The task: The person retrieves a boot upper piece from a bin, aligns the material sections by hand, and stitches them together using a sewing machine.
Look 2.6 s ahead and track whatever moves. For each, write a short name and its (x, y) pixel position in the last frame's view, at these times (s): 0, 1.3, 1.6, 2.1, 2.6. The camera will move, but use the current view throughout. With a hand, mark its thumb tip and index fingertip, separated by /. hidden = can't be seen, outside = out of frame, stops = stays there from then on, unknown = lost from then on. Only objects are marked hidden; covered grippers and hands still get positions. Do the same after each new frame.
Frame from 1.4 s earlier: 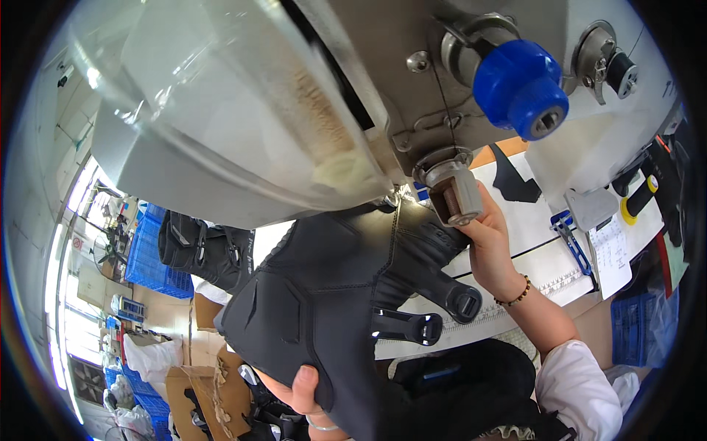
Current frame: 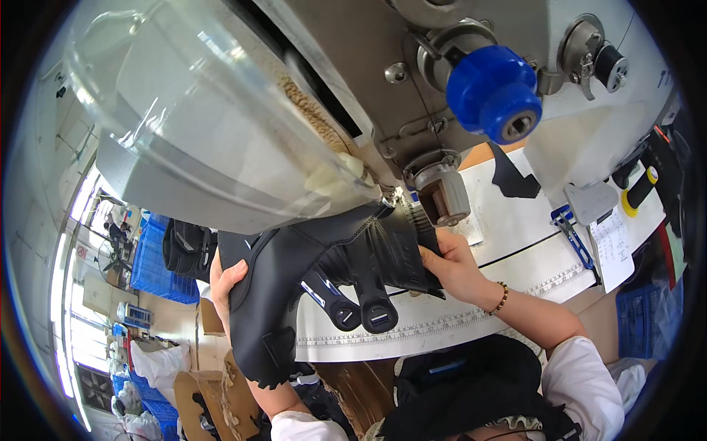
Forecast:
left hand: (239, 266)/(238, 229) (387, 297)/(408, 257) (384, 292)/(405, 257) (389, 297)/(410, 248) (391, 294)/(411, 248)
right hand: (413, 252)/(399, 241) (431, 285)/(418, 285) (413, 260)/(400, 238) (418, 269)/(407, 245) (422, 267)/(411, 244)

